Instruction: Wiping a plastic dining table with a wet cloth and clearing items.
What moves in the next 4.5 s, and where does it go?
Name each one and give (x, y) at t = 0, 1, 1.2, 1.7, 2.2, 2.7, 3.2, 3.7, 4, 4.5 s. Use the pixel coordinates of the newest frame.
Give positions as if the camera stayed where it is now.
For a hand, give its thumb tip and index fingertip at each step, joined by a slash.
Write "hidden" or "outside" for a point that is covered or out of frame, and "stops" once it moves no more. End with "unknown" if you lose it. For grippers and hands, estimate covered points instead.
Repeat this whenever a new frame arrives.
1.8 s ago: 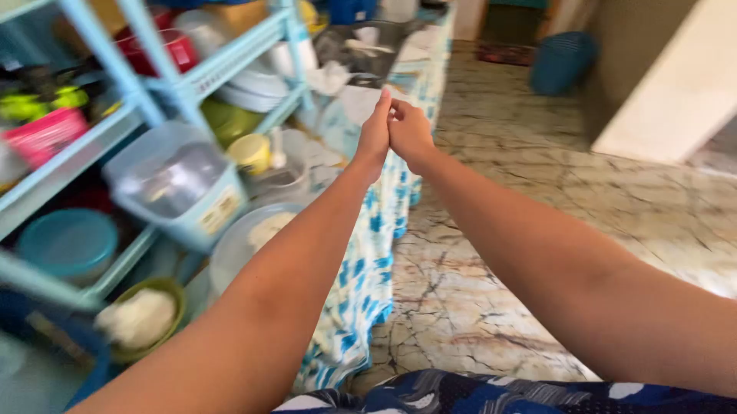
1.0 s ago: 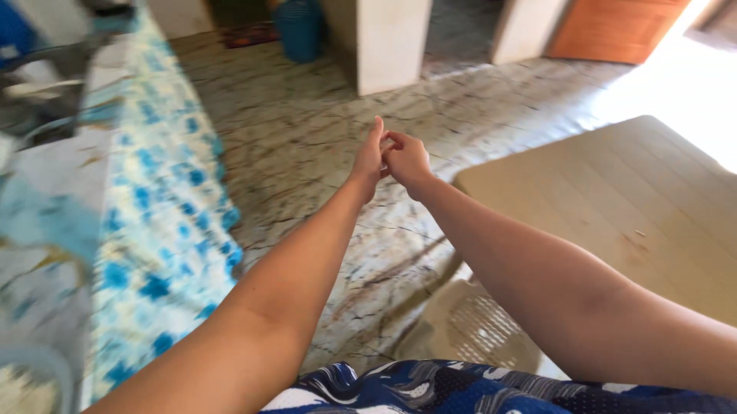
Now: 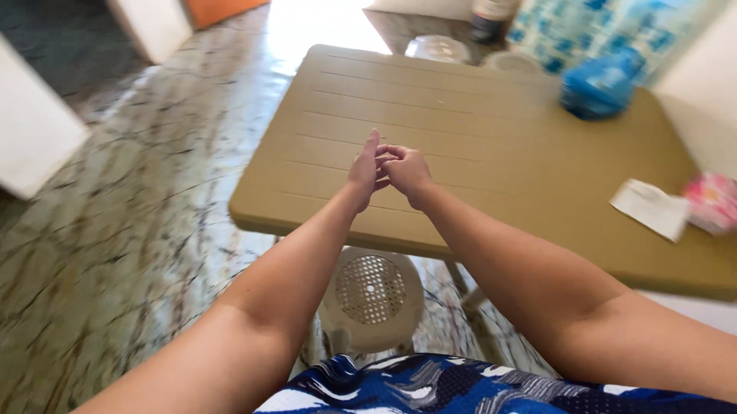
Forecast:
white tissue wipe: (651, 209) (651, 209) (651, 209) (651, 209) (653, 207) (654, 202) (654, 194) (637, 185) (617, 182) (571, 188)
left hand: (374, 133)/(392, 149) (601, 155)/(601, 177) (631, 158)/(625, 180) (645, 177)/(631, 193) (628, 184)/(605, 179) (646, 198)/(638, 180) (660, 206)/(676, 190) (654, 193)/(651, 175) (638, 192)/(630, 172) (595, 211)/(580, 184)
right hand: (385, 162)/(377, 154) (599, 182)/(590, 176) (627, 186)/(617, 179) (657, 202)/(655, 196) (648, 213)/(667, 212) (644, 206)/(660, 194) (648, 210)/(654, 195) (648, 203)/(643, 184) (634, 200)/(626, 178) (596, 205)/(582, 186)

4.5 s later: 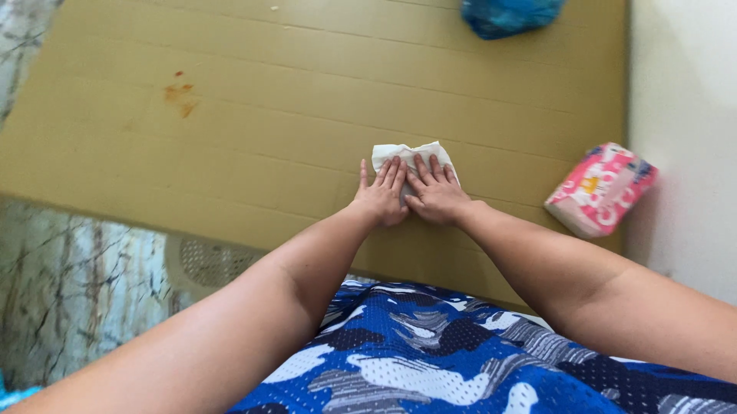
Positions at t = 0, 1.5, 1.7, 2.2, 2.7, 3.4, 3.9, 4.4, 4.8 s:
white tissue wipe: (410, 160) (342, 155) (334, 140) (281, 155) (244, 193) (206, 190) (206, 190) (208, 212) (180, 202)
left hand: (407, 204)/(403, 163) (322, 197)/(326, 157) (316, 179)/(317, 141) (264, 199)/(263, 161) (220, 216)/(225, 213) (150, 182)/(184, 188) (160, 213)/(169, 200) (157, 213)/(162, 203) (129, 210)/(137, 209)
right hand: (406, 198)/(406, 165) (319, 192)/(337, 158) (313, 174)/(328, 140) (265, 195)/(274, 155) (227, 238)/(222, 207) (177, 187)/(169, 190) (208, 192)/(197, 184) (184, 187)/(193, 200) (167, 200)/(180, 193)

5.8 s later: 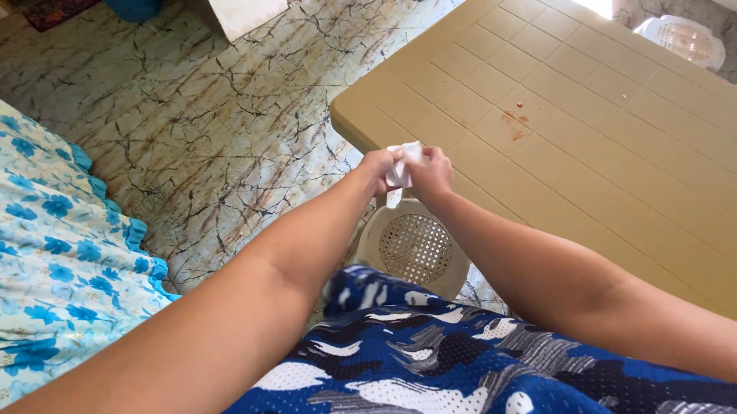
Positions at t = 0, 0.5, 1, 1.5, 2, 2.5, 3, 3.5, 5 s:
white tissue wipe: (401, 168) (394, 128) (389, 62) (412, 54) (414, 53) (460, 46) (482, 36) (474, 72) (504, 84)
left hand: (400, 153)/(406, 152) (380, 130)/(376, 113) (364, 85)/(378, 73) (369, 61)/(399, 56) (375, 30)/(403, 34) (421, 29)/(466, 22) (466, 33)/(505, 36) (516, 42)/(547, 46) (537, 41)/(559, 46)
right hand: (410, 166)/(424, 151) (404, 131)/(408, 128) (379, 68)/(399, 59) (380, 73)/(409, 57) (381, 53)/(416, 56) (432, 34)/(463, 52) (453, 23)/(481, 39) (468, 50)/(476, 80) (502, 60)/(505, 94)

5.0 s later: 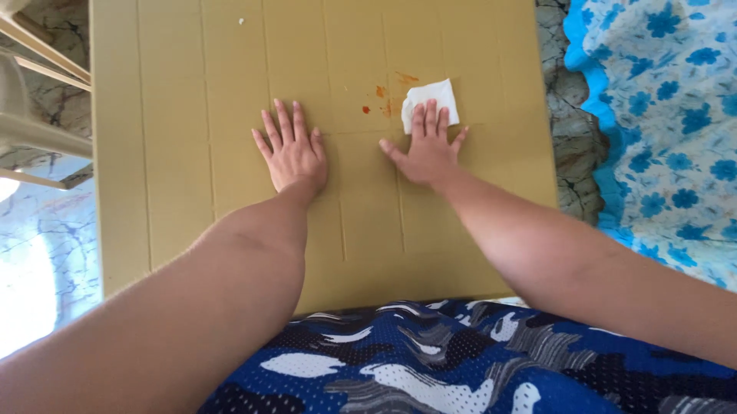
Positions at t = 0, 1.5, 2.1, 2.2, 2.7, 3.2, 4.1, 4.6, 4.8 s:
white tissue wipe: (430, 103) (398, 120) (394, 121) (389, 119) (405, 108) (404, 63) (382, 88) (384, 114) (382, 125)
right hand: (383, 143)/(422, 103) (410, 142)/(392, 132) (396, 134)/(394, 129) (397, 138)/(394, 124) (414, 118)/(418, 101) (415, 80)/(409, 61) (393, 103)/(375, 83) (387, 120)/(378, 111) (387, 126)/(380, 128)

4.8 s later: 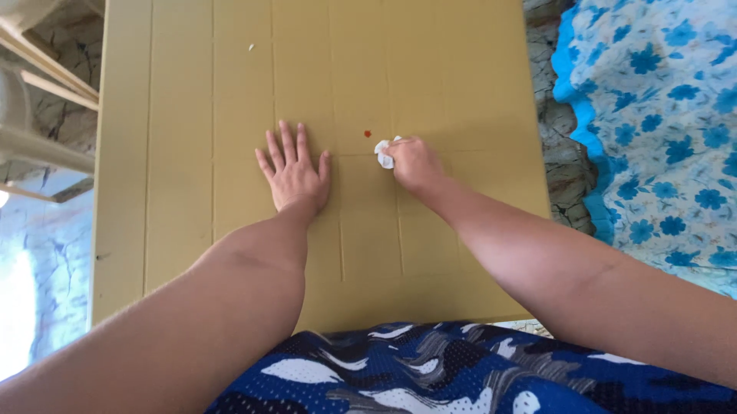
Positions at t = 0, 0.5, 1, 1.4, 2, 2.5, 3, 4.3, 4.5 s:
white tissue wipe: (386, 152) (369, 100) (361, 113) (360, 141) (371, 155) (373, 164) (375, 159) (385, 113) (373, 124)
right hand: (390, 153)/(383, 155) (384, 103)/(371, 96) (368, 118)/(361, 111) (367, 143)/(359, 142) (377, 163)/(372, 143) (383, 166)/(374, 163) (379, 163)/(376, 159) (390, 114)/(387, 114) (381, 130)/(376, 127)

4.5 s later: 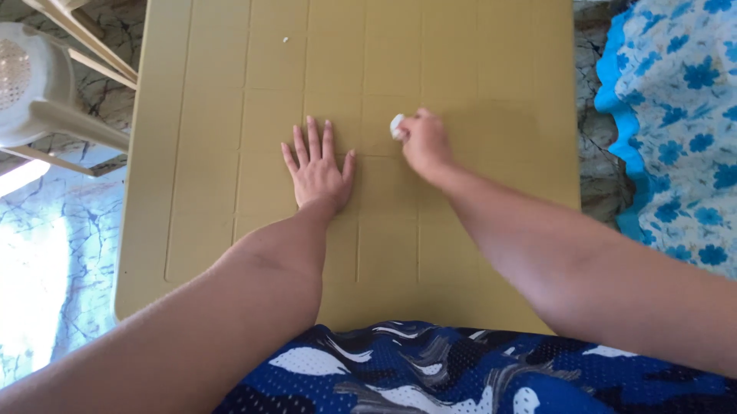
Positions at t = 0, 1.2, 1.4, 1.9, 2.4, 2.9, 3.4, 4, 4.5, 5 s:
white tissue wipe: (397, 127) (474, 206) (476, 189) (474, 173) (435, 193) (418, 141) (416, 164) (417, 153) (366, 160) (397, 160)
right hand: (405, 133)/(401, 130) (476, 216)/(477, 213) (477, 200)/(478, 196) (474, 182)/(471, 183) (438, 200)/(436, 196) (423, 149)/(422, 151) (418, 170)/(418, 169) (422, 159)/(420, 158) (380, 168)/(369, 164) (409, 169)/(394, 162)

